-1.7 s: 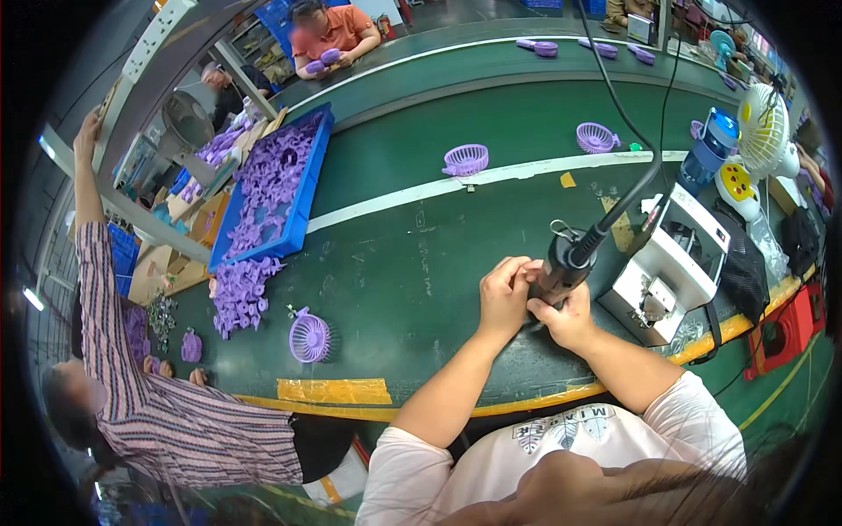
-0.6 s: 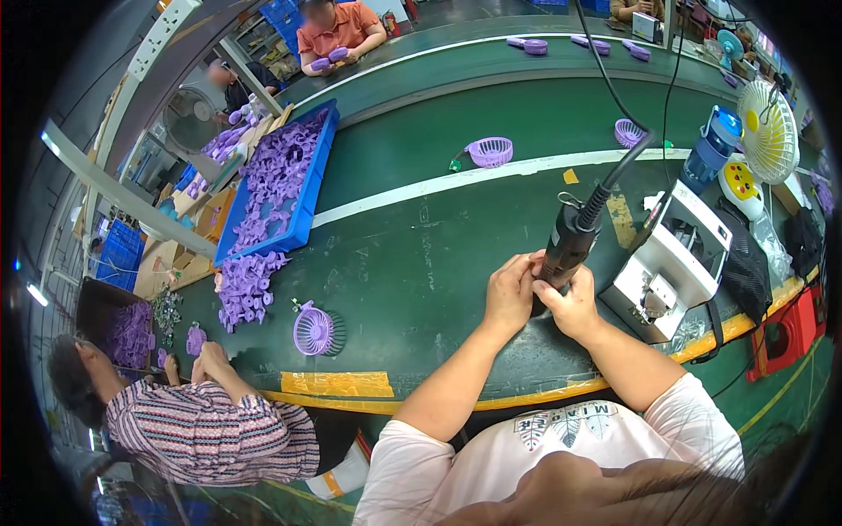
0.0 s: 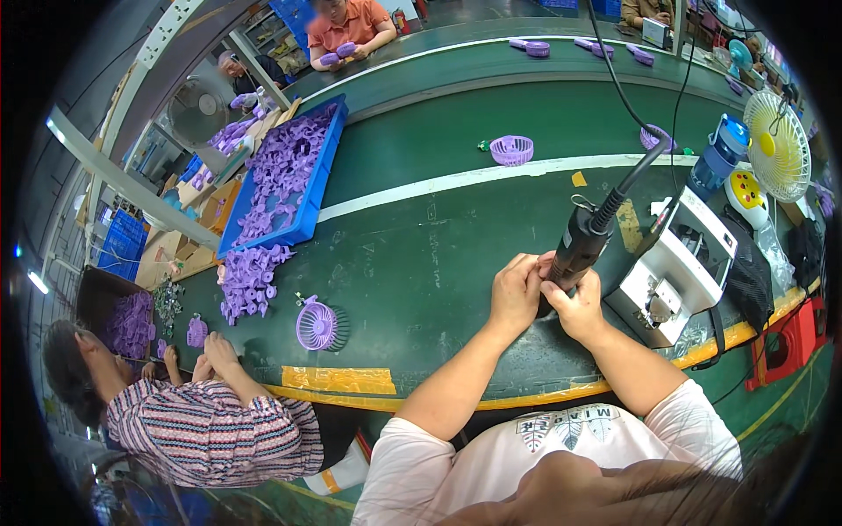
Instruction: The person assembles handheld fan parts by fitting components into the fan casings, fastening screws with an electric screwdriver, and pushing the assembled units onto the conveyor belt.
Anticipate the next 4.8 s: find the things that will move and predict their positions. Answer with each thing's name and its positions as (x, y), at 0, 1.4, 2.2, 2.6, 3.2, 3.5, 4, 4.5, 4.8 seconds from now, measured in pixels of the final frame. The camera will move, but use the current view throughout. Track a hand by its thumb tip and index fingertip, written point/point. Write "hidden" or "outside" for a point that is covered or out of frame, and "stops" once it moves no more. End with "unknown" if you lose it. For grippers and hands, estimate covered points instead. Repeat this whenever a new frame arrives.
black electric screwdriver: (575, 254) (575, 254) (576, 253) (574, 256) (592, 268) (593, 265) (591, 263) (580, 272) (598, 260)
left hand: (535, 268)/(543, 261) (539, 269)/(551, 255) (536, 266)/(543, 261) (536, 268)/(541, 259) (541, 265)/(544, 257) (542, 264)/(545, 256) (532, 257)/(535, 255) outside/(247, 427) outside/(253, 406)
right hand: (547, 287)/(546, 266) (543, 289)/(546, 270) (546, 287)/(545, 270) (543, 288)/(546, 273) (544, 298)/(550, 271) (551, 293)/(552, 271) (549, 294)/(553, 269) (540, 302)/(545, 275) (531, 302)/(537, 274)

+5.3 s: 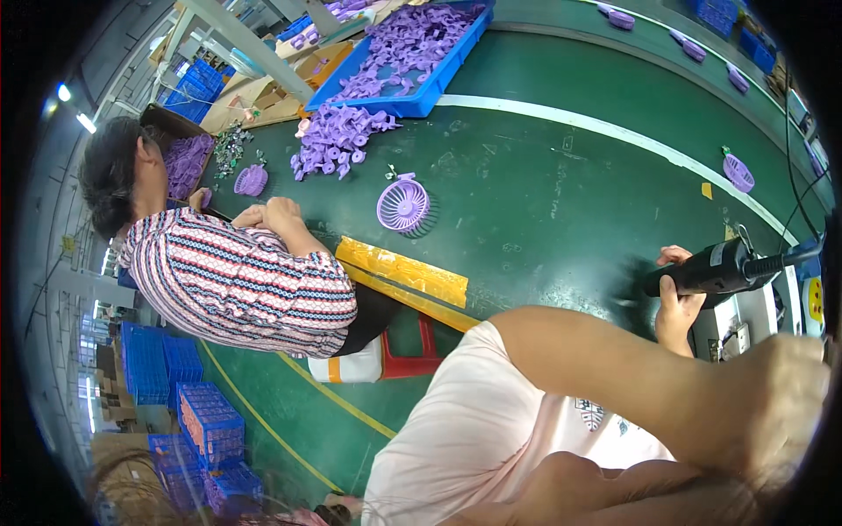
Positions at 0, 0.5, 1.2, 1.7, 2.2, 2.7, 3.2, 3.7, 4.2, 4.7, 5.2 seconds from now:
left hand: (760, 495)/(774, 444) (685, 442)/(700, 429) (648, 249)/(655, 242) (642, 251)/(656, 242) (646, 254)/(657, 248) (648, 251)/(653, 254) (645, 251)/(649, 253) (646, 249)/(648, 252) (647, 252)/(652, 247) stops

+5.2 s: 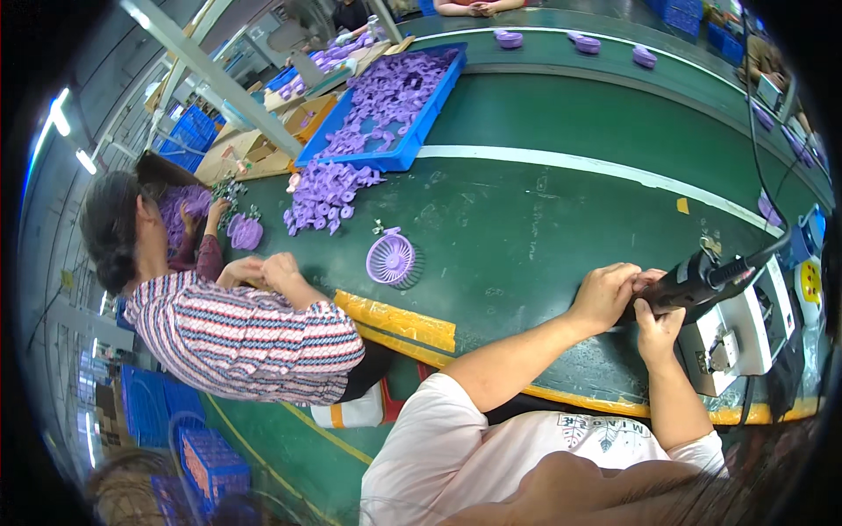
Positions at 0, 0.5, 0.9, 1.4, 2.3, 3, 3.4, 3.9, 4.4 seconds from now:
black electric screwdriver: (680, 285) (682, 280) (679, 282) (679, 280) (682, 277) (684, 275) (685, 274) (685, 277) (649, 247)
left hand: (629, 281)/(638, 273) (636, 282)/(641, 274) (631, 282)/(637, 275) (632, 283)/(640, 275) (629, 282)/(636, 277) (631, 280)/(635, 278) (630, 280)/(635, 277) (630, 281)/(639, 266) (631, 316)/(628, 257)
right hand: (634, 302)/(644, 280) (640, 298)/(648, 275) (637, 298)/(645, 275) (637, 297)/(644, 276) (638, 296)/(644, 276) (643, 297)/(644, 274) (644, 295)/(644, 273) (640, 296)/(646, 273) (629, 278)/(628, 272)

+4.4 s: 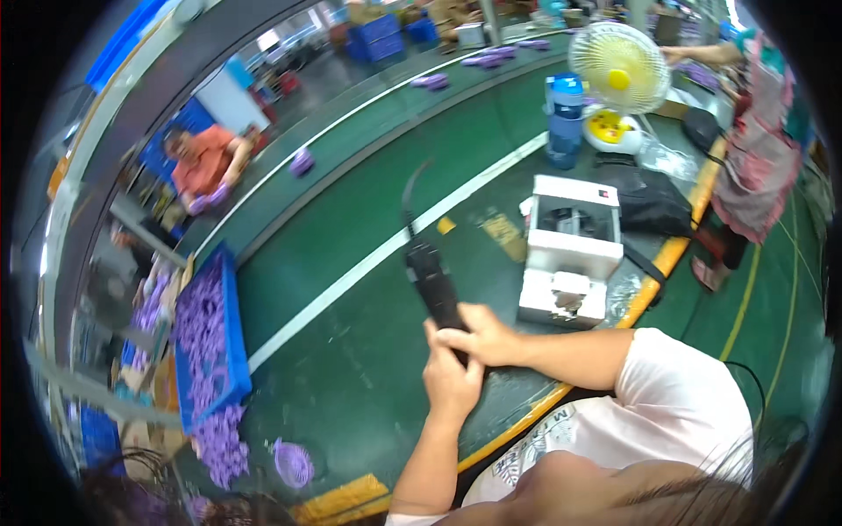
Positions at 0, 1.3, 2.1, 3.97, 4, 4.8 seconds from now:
black electric screwdriver: (437, 295) (431, 320) stops
left hand: (477, 349)/(430, 318) (437, 349)/(410, 309) (470, 436)/(479, 334) (469, 348)/(479, 318) stops
right hand: (441, 335)/(441, 326) (447, 372)/(422, 321) (479, 426)/(433, 390) (462, 331)/(435, 365) stops

